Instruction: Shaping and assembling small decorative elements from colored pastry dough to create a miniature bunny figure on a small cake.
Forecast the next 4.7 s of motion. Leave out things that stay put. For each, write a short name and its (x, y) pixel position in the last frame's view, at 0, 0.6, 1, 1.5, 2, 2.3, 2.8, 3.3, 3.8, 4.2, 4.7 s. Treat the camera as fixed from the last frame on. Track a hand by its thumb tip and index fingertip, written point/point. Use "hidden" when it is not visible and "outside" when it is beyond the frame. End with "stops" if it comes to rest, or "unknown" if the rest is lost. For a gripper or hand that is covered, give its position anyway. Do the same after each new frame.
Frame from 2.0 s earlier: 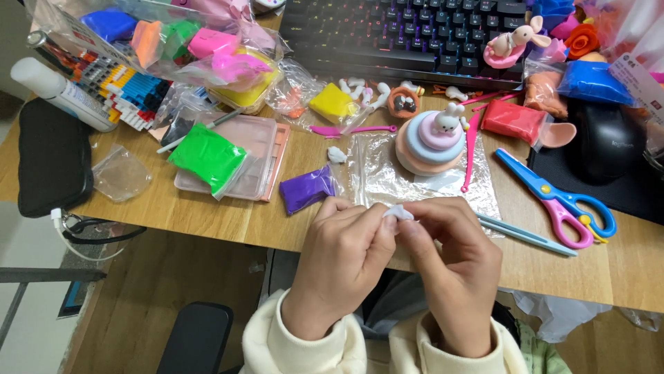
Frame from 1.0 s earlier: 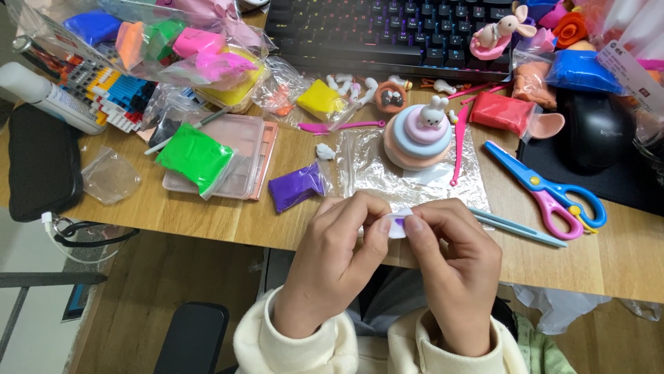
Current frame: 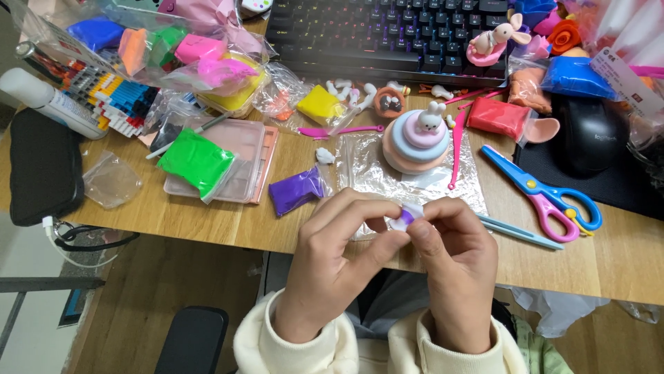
small white and lavender dough lump: (407, 216) (404, 215) (415, 211) (387, 204) (383, 213) (365, 218) (370, 221) (398, 216) (439, 200) (424, 202) (395, 198)
left hand: (402, 235)/(399, 217) (387, 214)/(396, 211) (400, 211)/(396, 203) (378, 207)/(388, 191) (356, 221)/(353, 198) (375, 224)/(367, 214) (366, 223)/(353, 207) (386, 223)/(369, 211) (428, 203)/(414, 194) (409, 197)/(407, 196) (382, 198)/(388, 193)
right hand: (414, 222)/(420, 222) (408, 221)/(410, 207) (416, 218)/(423, 209) (400, 225)/(399, 207) (386, 218)/(382, 201) (380, 219)/(375, 222) (381, 229)/(382, 223) (415, 211)/(424, 195) (434, 209)/(453, 183) (426, 210)/(456, 187) (408, 209)/(409, 190)

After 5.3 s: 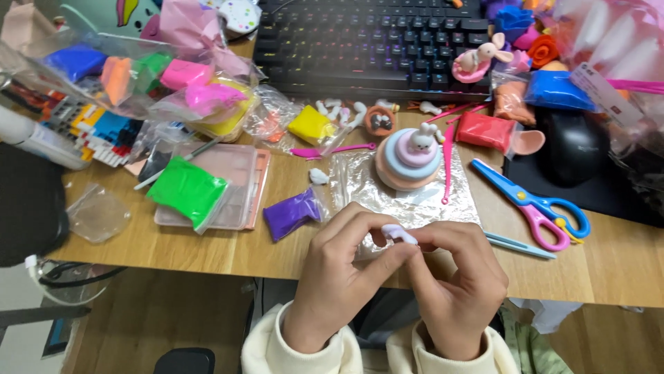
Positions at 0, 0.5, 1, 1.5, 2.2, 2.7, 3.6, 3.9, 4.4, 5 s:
small white and lavender dough lump: (397, 234) (409, 237) (424, 237) (415, 233) (419, 217) (428, 227) (417, 220) (424, 226) (436, 224) (432, 229)
left hand: (411, 244)/(397, 236) (400, 231)/(406, 241) (413, 242)/(400, 240) (401, 231)/(401, 222) (407, 216)/(407, 224) (421, 232)/(421, 233) (412, 224)/(409, 230) (409, 226)/(416, 236) (426, 240)/(414, 229) (421, 229)/(430, 218)
right hand: (407, 236)/(413, 235) (411, 249)/(430, 218) (429, 239)/(425, 237) (424, 241)/(410, 250) (421, 223)/(415, 204) (453, 220)/(437, 229) (428, 233)/(417, 216) (411, 237)/(418, 210) (439, 223)/(433, 237) (426, 231)/(407, 215)

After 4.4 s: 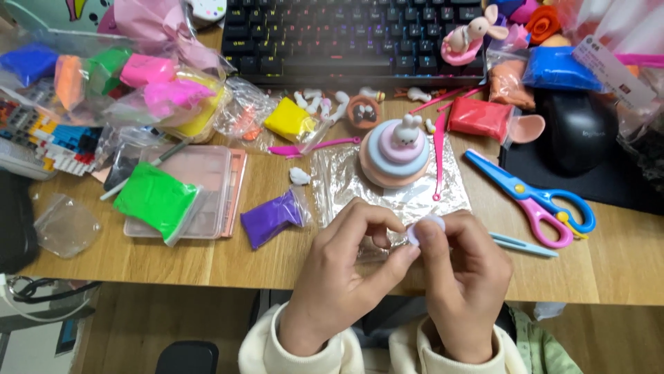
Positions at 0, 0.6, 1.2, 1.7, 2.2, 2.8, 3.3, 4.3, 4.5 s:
small white and lavender dough lump: (423, 228) (418, 233) (413, 238) (415, 235) (414, 240) (420, 240) (412, 237) (377, 248) (386, 241)
left hand: (411, 247)/(398, 234) (405, 235)/(414, 223) (416, 245)/(419, 234) (395, 237)/(404, 224) (407, 266)/(426, 213) (404, 248)/(422, 227) (406, 248)/(416, 226) (366, 222)/(371, 231) (373, 232)/(390, 232)
right hand: (427, 225)/(422, 240) (413, 235)/(393, 217) (432, 229)/(419, 247) (430, 247)/(412, 238) (417, 243)/(407, 235) (423, 246)/(408, 245) (421, 244)/(408, 251) (388, 256)/(382, 255) (397, 244)/(398, 249)

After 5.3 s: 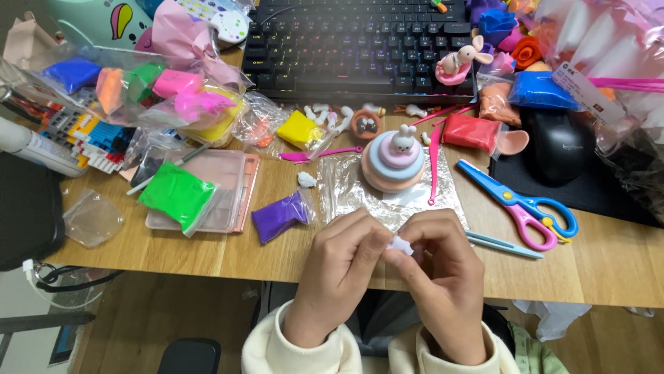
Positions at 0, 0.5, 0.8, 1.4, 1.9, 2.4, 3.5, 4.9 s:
small white and lavender dough lump: (400, 245) (415, 242) (404, 240) (396, 235) (363, 211) (388, 210) (386, 226) (388, 232)
left hand: (384, 234)/(390, 253) (391, 235)/(397, 210) (405, 243)/(410, 232) (378, 227)/(381, 243) (340, 200)/(365, 227) (366, 209)/(391, 212) (380, 232)/(393, 226) (367, 224)/(380, 232)
right hand: (389, 249)/(403, 245) (440, 231)/(435, 278) (430, 229)/(415, 278) (414, 243)/(401, 276) (381, 253)/(397, 238) (440, 233)/(436, 226) (408, 233)/(412, 232) (401, 236)/(398, 235)

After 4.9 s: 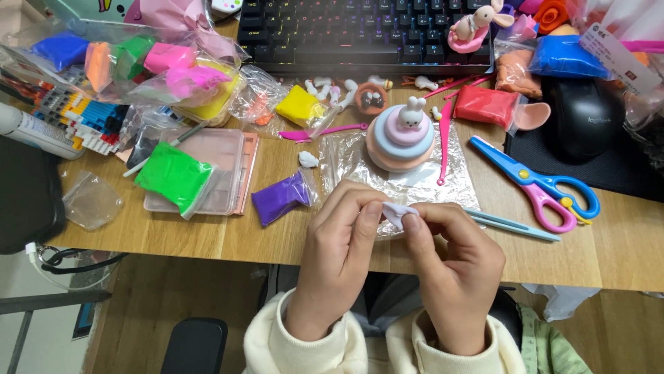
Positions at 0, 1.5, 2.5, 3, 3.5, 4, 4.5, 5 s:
small white and lavender dough lump: (397, 213) (388, 199) (396, 209) (407, 218) (344, 216) (274, 214) (253, 181) (260, 195)
left hand: (375, 204)/(389, 213) (377, 199)/(371, 192) (384, 208)/(394, 212) (416, 233)/(391, 219) (331, 206)/(333, 229) (291, 205)/(280, 226) (311, 209)/(288, 166) (318, 223)/(296, 185)
right hand: (411, 217)/(408, 216) (405, 216)/(395, 195) (401, 226)/(423, 186) (402, 223)/(410, 219) (364, 236)/(375, 208) (321, 218)/(317, 201) (326, 191)/(321, 181) (325, 209)/(316, 203)

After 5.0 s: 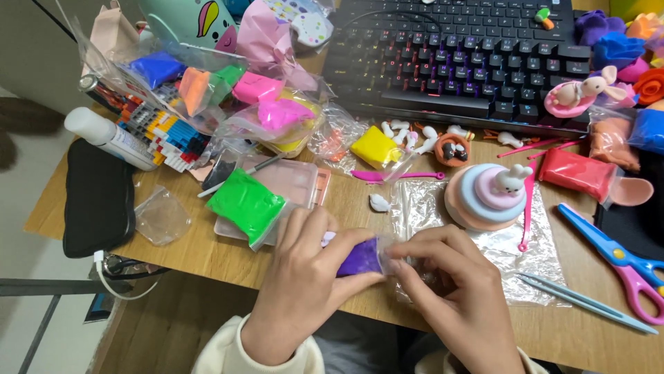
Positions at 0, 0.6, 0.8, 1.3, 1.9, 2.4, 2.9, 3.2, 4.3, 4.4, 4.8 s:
small white and lavender dough lump: (328, 239) (351, 247) (351, 244) (333, 234) (339, 242) (353, 252) (333, 228) (344, 237) (490, 293) (504, 292) (566, 304)
bag of purple dough: (362, 258) (373, 273) (373, 273) (361, 262) (371, 268) (376, 274) (360, 252) (371, 254) stops
tiny pinch of purple dough: hidden hidden hidden hidden hidden hidden (428, 250) (445, 258) hidden hidden hidden
left hand: (384, 276)/(368, 235) (395, 291)/(369, 260) (396, 291)/(372, 257) (383, 290)/(368, 239) (380, 285)/(376, 244) (393, 282)/(369, 260) (370, 278)/(362, 229) (384, 268)/(393, 191) (484, 294)/(507, 226) (499, 298)/(526, 229) (570, 306)/(591, 292)
right hand: (397, 265)/(387, 256) (391, 283)/(391, 276) (390, 277)/(394, 273) (436, 263)/(423, 257) (408, 282)/(398, 268) (392, 280)/(395, 269) (450, 260)/(431, 252) (470, 287)/(442, 259) (486, 301)/(496, 284) (505, 301)/(508, 288) (559, 304)/(546, 298)

